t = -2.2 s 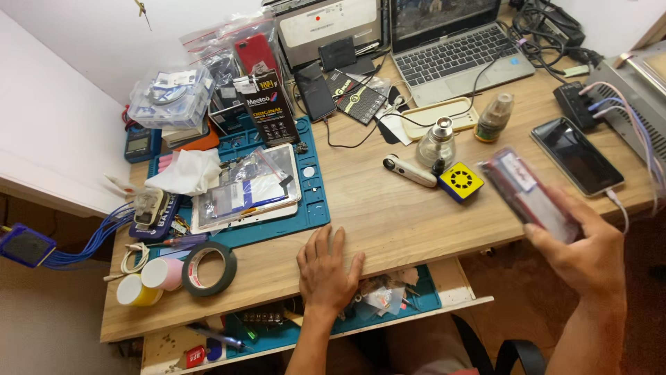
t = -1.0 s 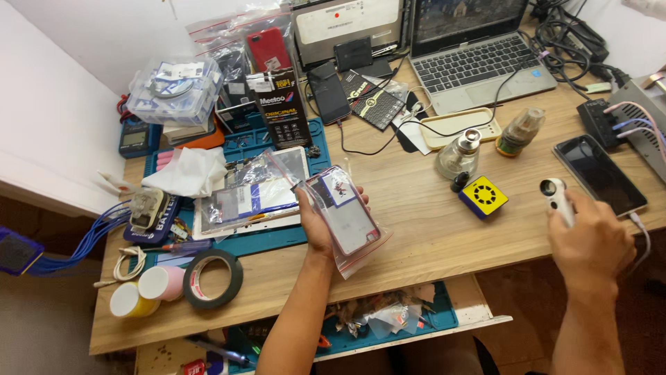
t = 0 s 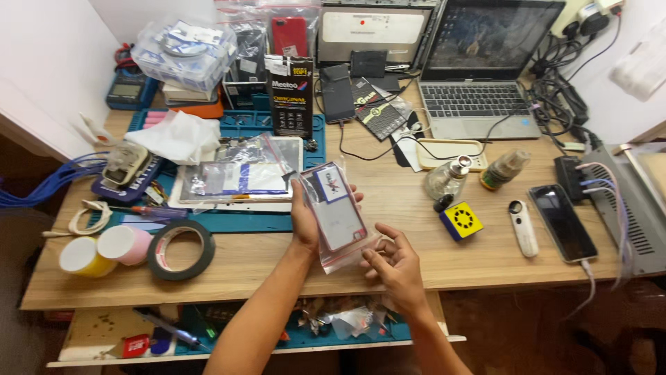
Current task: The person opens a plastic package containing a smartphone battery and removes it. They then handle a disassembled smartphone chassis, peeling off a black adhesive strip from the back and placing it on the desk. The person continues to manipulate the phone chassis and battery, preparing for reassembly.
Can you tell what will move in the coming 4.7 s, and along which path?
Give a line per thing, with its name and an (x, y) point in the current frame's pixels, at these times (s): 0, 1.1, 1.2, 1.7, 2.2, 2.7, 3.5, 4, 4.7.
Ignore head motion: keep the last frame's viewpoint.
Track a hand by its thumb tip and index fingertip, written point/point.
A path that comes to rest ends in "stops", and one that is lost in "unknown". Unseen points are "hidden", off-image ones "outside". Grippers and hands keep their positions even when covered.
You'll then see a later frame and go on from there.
clear plastic zip bag: (337, 217) (373, 217) (373, 223) (361, 232) (357, 237) (361, 244) (350, 245) (348, 248) (376, 206)
red-edged phone back cover with label: (335, 207) (375, 218) (376, 224) (365, 236) (361, 238) (364, 247) (354, 244) (351, 246) (379, 204)
left hand: (293, 184)/(343, 180) (341, 209)/(346, 196) (347, 215)/(356, 212) (368, 187)/(381, 176) (365, 194)/(369, 193) (369, 207)/(374, 209) (367, 202)/(369, 206) (377, 203)/(382, 194) (362, 261)/(355, 174)
right hand: (365, 256)/(376, 231) (410, 195)/(411, 208) (407, 195)/(411, 210) (365, 195)/(380, 199) (374, 189)/(380, 200) (374, 200)/(378, 205) (385, 217)/(370, 217) (372, 224)/(376, 225) (398, 195)/(398, 194)

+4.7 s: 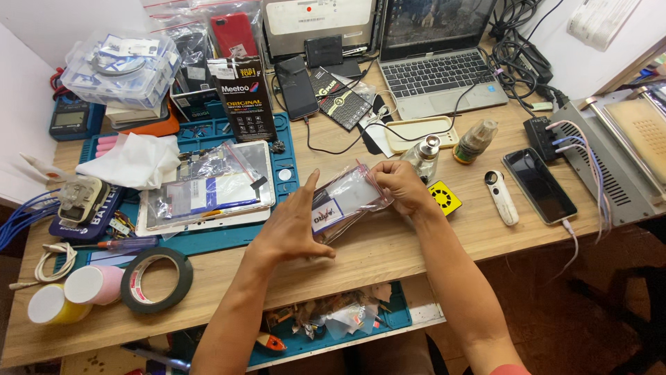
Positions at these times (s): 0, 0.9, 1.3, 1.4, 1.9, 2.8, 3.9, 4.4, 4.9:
clear plastic zip bag: (346, 201) (294, 194) (278, 191) (276, 192) (260, 191) (329, 210) (339, 223) stops
red-edged phone back cover with label: (344, 201) (344, 175) (352, 159) (351, 158) (346, 163) (342, 191) stops
phone chassis with battery and black film: hidden (280, 201) (265, 200) (263, 199) (251, 196) (317, 212) (331, 221) (334, 224) (342, 217)
left hand: (338, 260)/(318, 172) (262, 235)/(253, 169) (248, 233)/(235, 170) (246, 234)/(233, 172) (237, 234)/(219, 172) (294, 244)/(296, 179) (312, 248)/(313, 181) (317, 254)/(312, 181) (316, 252)/(312, 181)
right hand: (367, 185)/(367, 184) (375, 168)/(378, 172) (381, 162)/(386, 165) (381, 162)/(385, 166) (376, 172)/(380, 176) (370, 198)/(363, 191) (358, 233)/(356, 203) (360, 252)/(360, 209) (375, 241)/(367, 197)

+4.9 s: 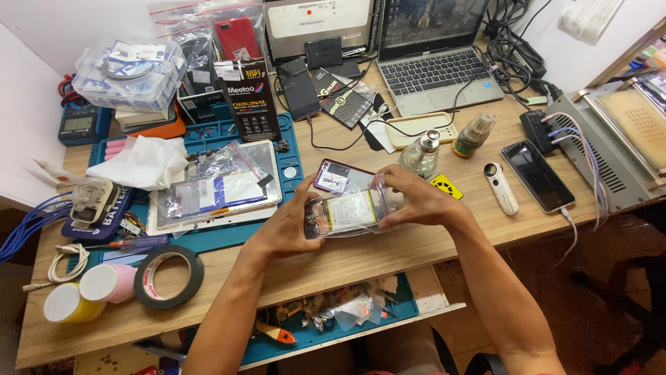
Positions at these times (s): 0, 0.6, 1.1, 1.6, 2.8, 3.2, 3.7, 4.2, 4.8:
clear plastic zip bag: (349, 211) (352, 212) (345, 214) (350, 218) (365, 211) stops
phone chassis with battery and black film: (349, 211) (362, 205) (389, 200) (420, 198) (330, 189) (309, 203) (304, 204) (301, 202) (294, 199)
left hand: (325, 246)/(318, 177) (325, 245)/(320, 181) (325, 246)/(319, 183) (323, 245)/(321, 186) (287, 188)/(327, 178) (274, 188)/(320, 181) (280, 191)/(321, 184) (275, 185)/(314, 176) (264, 184)/(302, 174)
right hand: (381, 234)/(372, 192) (396, 211)/(389, 180) (420, 196)/(416, 174) (455, 197)/(453, 172) (352, 227)/(342, 216) (319, 241)/(309, 233) (311, 251)/(325, 216) (305, 240)/(320, 200) (286, 276)/(295, 242)

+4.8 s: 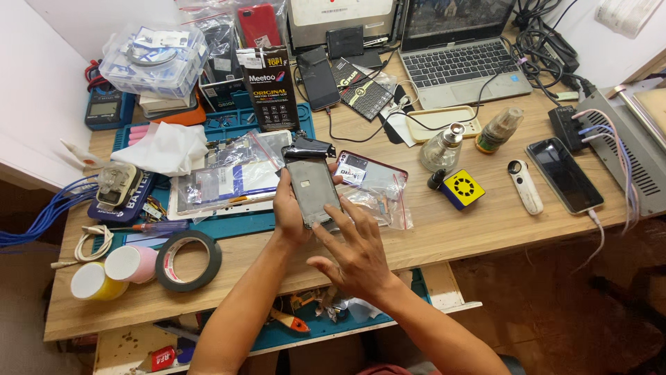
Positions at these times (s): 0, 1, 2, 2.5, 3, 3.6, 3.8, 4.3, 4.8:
clear plastic zip bag: (380, 206) (380, 206) (361, 211) (337, 220) (335, 218) (367, 235) stops
phone chassis with battery and black film: (313, 190) (309, 185) (300, 186) (281, 182) (280, 183) (323, 203) (327, 204) (320, 199) (326, 208)
left hand: (284, 173)/(323, 164) (282, 173)/(328, 167) (273, 170)/(305, 160) (248, 168)/(278, 153) (247, 170)/(277, 151) (304, 183)/(338, 186) (313, 183)/(347, 192) (303, 178)/(331, 180) (311, 189)/(346, 197)
right hand: (305, 265)/(315, 232) (316, 222)/(314, 225) (371, 185)/(370, 174) (349, 248)/(353, 207) (348, 243)/(347, 199) (348, 192)/(371, 138) (344, 196)/(349, 147) (337, 220)/(335, 209) (365, 186)/(376, 153)

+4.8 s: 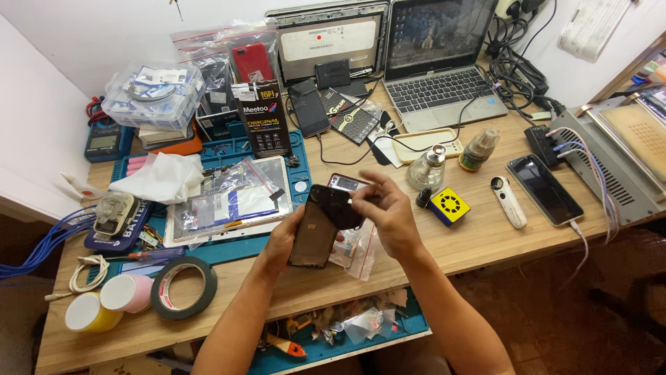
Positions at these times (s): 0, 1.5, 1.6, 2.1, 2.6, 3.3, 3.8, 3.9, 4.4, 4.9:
left hand: (303, 211)/(336, 218) (304, 214)/(333, 214) (304, 213)/(332, 212) (303, 208)/(334, 213) (305, 206)/(336, 213) (297, 199)/(331, 208) (303, 206)/(334, 214) (303, 204)/(333, 212) (300, 201)/(332, 209) (297, 207)/(324, 206)
right hand: (353, 207)/(362, 176) (332, 200)/(326, 192) (332, 203)/(325, 194) (329, 198)/(327, 197) (331, 206)/(336, 199) (363, 197)/(359, 194) (328, 200)/(326, 199) (327, 201)/(327, 200) (343, 196)/(343, 193) (314, 249)/(315, 212)

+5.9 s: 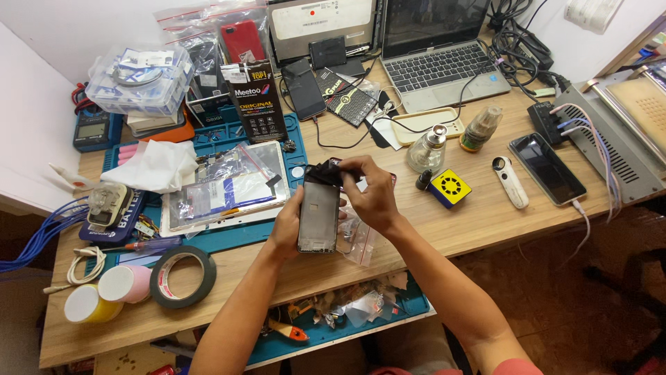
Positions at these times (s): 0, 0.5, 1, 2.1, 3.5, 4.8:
phone chassis with battery and black film: (319, 214) (322, 215) (322, 216) (322, 220) (323, 220) (296, 202)
left hand: (302, 190)/(333, 194) (308, 195)/(336, 198) (310, 199)/(335, 197) (307, 200)/(324, 199) (308, 202)/(322, 209) (268, 191)/(308, 185)
right hand: (343, 178)/(339, 170) (325, 189)/(335, 159) (322, 187)/(326, 185) (318, 184)/(320, 186) (324, 193)/(316, 194) (377, 231)/(377, 239)

